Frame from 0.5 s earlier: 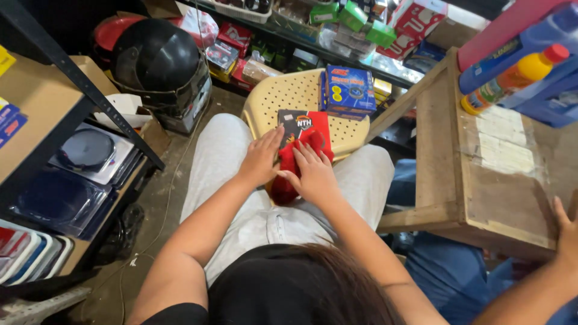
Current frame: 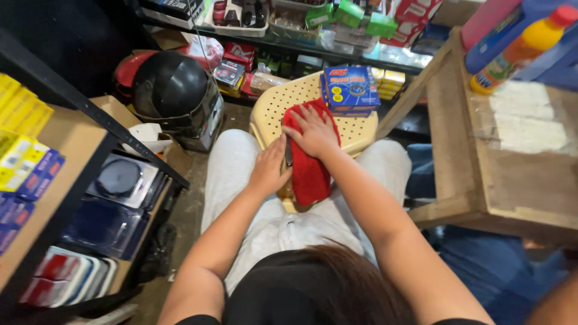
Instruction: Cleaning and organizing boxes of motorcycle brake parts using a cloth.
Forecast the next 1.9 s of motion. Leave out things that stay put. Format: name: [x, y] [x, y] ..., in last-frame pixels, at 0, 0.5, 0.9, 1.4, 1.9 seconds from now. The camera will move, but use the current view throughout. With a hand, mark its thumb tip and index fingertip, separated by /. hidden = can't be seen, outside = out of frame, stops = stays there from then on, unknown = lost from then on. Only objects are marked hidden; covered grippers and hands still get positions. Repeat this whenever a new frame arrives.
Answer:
right hand: [284, 129]/[290, 112] [297, 119]/[303, 115] stops

